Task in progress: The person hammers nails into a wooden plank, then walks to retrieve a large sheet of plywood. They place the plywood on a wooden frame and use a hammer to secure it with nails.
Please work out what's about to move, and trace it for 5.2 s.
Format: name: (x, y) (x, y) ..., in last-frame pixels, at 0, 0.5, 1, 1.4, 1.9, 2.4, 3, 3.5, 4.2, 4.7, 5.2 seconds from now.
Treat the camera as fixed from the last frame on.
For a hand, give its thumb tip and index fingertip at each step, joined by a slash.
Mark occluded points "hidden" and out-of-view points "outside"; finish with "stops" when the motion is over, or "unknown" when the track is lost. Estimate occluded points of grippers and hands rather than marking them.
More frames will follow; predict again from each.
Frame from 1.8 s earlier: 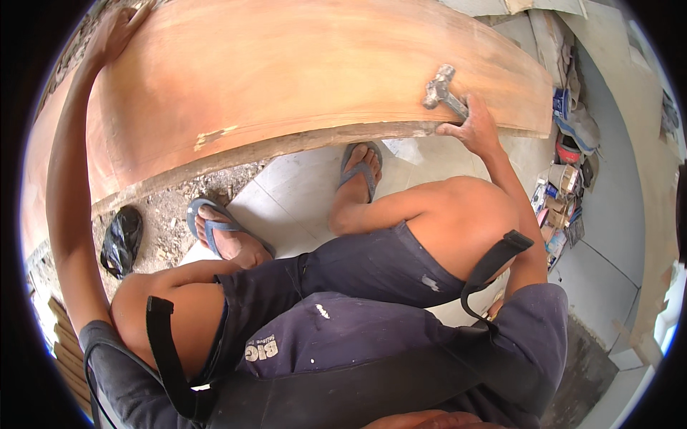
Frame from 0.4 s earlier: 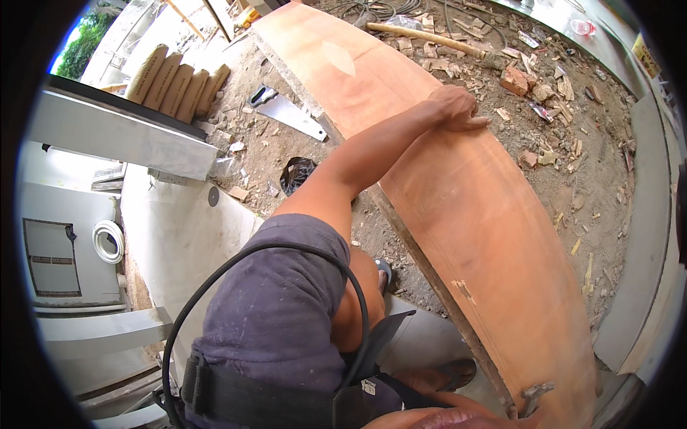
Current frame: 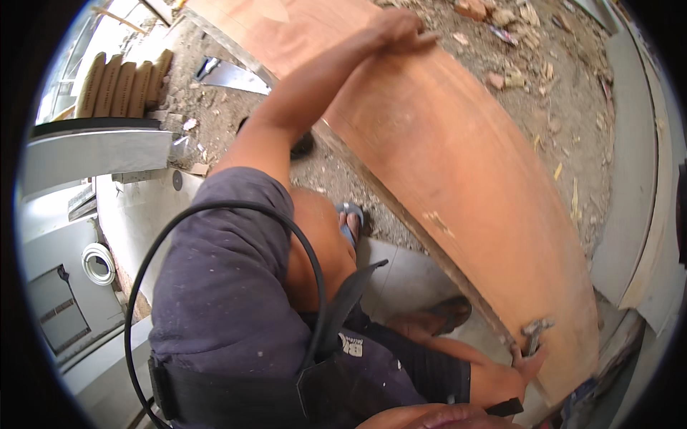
hammer with orange handle: (534, 340) (519, 348) (467, 356) (470, 352) (473, 352) (473, 352) (473, 352) hidden hidden hidden hidden
long plywood sheet: (419, 139) (444, 163) (447, 177) (461, 185) (491, 201) (443, 159) (450, 171) (440, 139) (387, 79) (389, 78) (396, 87)
left hand: (439, 46)/(417, 44) (433, 27)/(412, 29) (412, 17)/(397, 15) (410, 18)/(396, 14) (413, 18)/(393, 15) (428, 21)/(407, 23) (443, 35)/(423, 36) (347, 9)/outside (284, 70)/(306, 76) (301, 69)/(312, 74) (300, 68)/(296, 76)
right hand: (516, 349)/(541, 344) (509, 347)/(520, 353) (426, 366)/(418, 361) (434, 359)/(424, 344) (503, 333)/(498, 310) (501, 333)/(493, 316) (553, 235)/(576, 208) (525, 168)/(550, 184) stops

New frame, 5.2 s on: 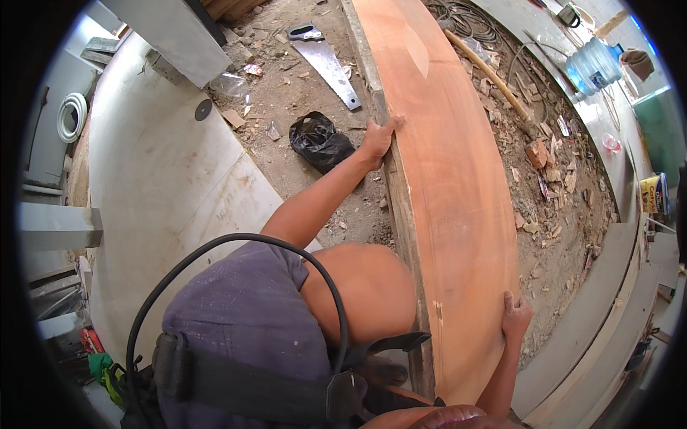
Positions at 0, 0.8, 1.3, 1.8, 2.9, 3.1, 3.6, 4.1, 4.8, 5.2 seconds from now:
long plywood sheet: (457, 188) (460, 198) (451, 190) (451, 201) (453, 208) stops
left hand: (400, 118)/(384, 116) (396, 114)/(387, 116) (394, 114)/(388, 111) (388, 113)/(391, 115) (327, 159)/(330, 156) (331, 135)/(328, 135) (334, 137)/(328, 135) (335, 139)/(334, 138) (395, 88)/(401, 87) (456, 208)/(461, 213)
right hand: (507, 293)/(514, 309) (512, 295)/(520, 315) (512, 292)/(512, 308) (432, 271)/(448, 243) (402, 268)/(410, 235) (399, 268)/(409, 235) (398, 270)/(410, 234) (398, 268)/(407, 234) (396, 259)/(402, 231) (410, 243)/(420, 225)

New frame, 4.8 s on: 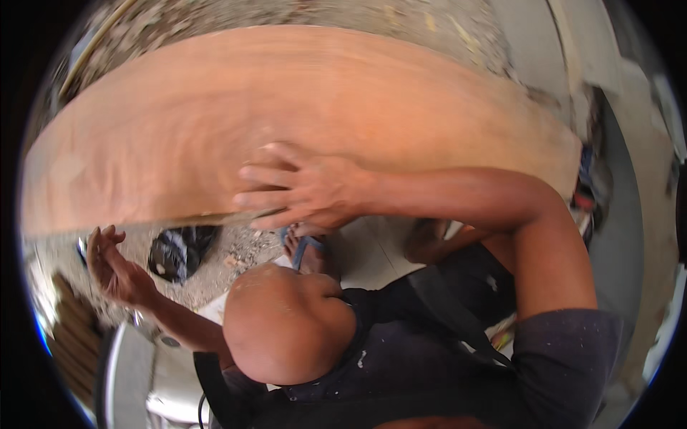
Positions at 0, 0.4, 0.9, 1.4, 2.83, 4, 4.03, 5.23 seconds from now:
hammer with orange handle: hidden (476, 231) (476, 231) (476, 231) (476, 231) (576, 236) (574, 234) (547, 216)
left hand: (104, 235)/(101, 219) (237, 160)/(248, 142) (288, 151)/(274, 122) (534, 84)/(532, 69) (543, 197)/(540, 192) (544, 205)/(538, 197) (544, 205)/(538, 197) (537, 203)/(546, 191)
right hand: (300, 229)/(265, 225) (280, 221)/(258, 208) (531, 167)/(546, 158) (526, 171)/(533, 149) (490, 234)/(498, 228) (570, 243)/(581, 235) (568, 242)/(579, 233) (541, 228)/(553, 217)

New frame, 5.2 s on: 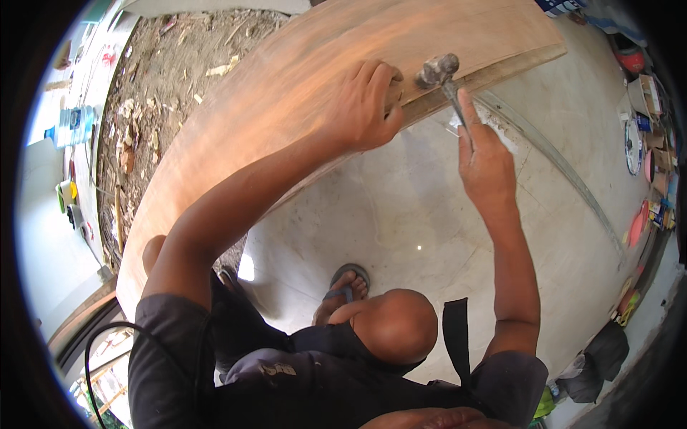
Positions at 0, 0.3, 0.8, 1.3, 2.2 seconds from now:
hammer with orange handle: (455, 103) (463, 124) (460, 139) (482, 174) (465, 121)
left hand: (394, 109)/(391, 75) (378, 143)/(376, 82) unknown
right hand: (466, 134)/(466, 95) (457, 141)/(473, 113) (453, 142)/(462, 131) (463, 176)/(483, 160) (462, 144)/(463, 143)

